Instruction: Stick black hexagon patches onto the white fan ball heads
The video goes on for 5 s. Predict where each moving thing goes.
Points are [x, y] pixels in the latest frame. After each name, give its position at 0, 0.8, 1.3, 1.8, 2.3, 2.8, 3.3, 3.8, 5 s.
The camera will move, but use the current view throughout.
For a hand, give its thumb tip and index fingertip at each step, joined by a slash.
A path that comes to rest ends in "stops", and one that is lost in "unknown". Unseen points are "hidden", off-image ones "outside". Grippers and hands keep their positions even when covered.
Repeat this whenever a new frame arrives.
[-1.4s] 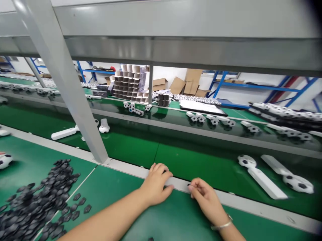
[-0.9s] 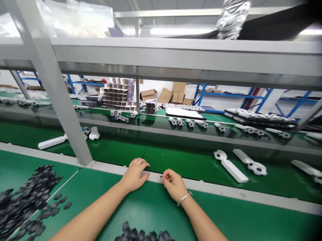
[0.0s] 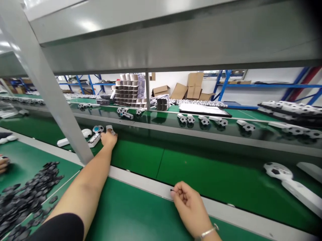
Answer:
white handheld fan with ball head: [110, 131] [159, 221] [153, 216] [148, 202] [142, 215] [143, 214] [125, 209] [133, 215] [133, 229]
black hexagon patch: [173, 191] [156, 217] [163, 213] hidden hidden hidden hidden hidden hidden
left hand: [118, 133]/[111, 130] [153, 223]/[159, 197] [158, 219]/[164, 201] [156, 221]/[158, 197] outside/[161, 210] outside/[164, 213] [156, 223]/[147, 200] [156, 231]/[161, 196] outside/[163, 214]
right hand: [171, 192]/[173, 197] [160, 217]/[157, 222] [166, 219]/[165, 222] outside [167, 235]/outside [164, 237]/outside outside outside outside

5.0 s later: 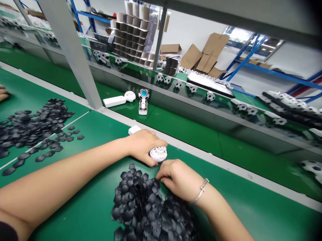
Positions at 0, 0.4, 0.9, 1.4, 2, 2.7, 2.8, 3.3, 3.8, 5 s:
white handheld fan with ball head: [152, 147] [151, 148] [151, 147] [151, 148] [151, 146] [152, 142] [153, 142] [159, 149] [159, 152] [156, 112]
white handheld fan with ball head: [120, 100] [120, 100] [120, 100] [120, 100] [120, 100] [120, 100] [120, 100] [120, 100] [120, 100] [194, 124]
left hand: [155, 163]/[165, 149] [154, 163]/[164, 149] [155, 164]/[164, 149] [156, 164]/[163, 150] [163, 164]/[165, 149] [163, 158]/[167, 146] [163, 158]/[168, 147] [158, 159]/[164, 144] [160, 162]/[163, 147] [178, 130]/[183, 117]
right hand: [164, 178]/[155, 182] [160, 185]/[157, 181] [166, 166]/[163, 166] [166, 158]/[161, 159] [170, 161]/[166, 162] [164, 188]/[162, 189] [164, 186]/[161, 188] [165, 157]/[162, 156] [162, 154]/[165, 154] [162, 189]/[155, 176]

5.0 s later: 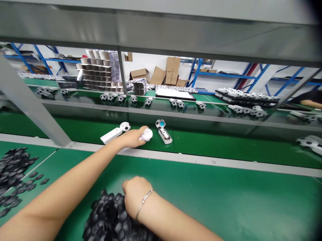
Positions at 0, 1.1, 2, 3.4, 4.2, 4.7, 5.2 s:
white handheld fan with ball head: [145, 136] [97, 167] [103, 166] [93, 165] [99, 167] [100, 165] [101, 170]
left hand: [144, 143]/[147, 130] [137, 179]/[140, 160] [135, 177]/[145, 162] [133, 178]/[141, 165] [124, 191]/[135, 172] [127, 182]/[136, 172] [125, 179]/[140, 165]
right hand: [132, 204]/[127, 194] [137, 169]/[137, 169] unknown

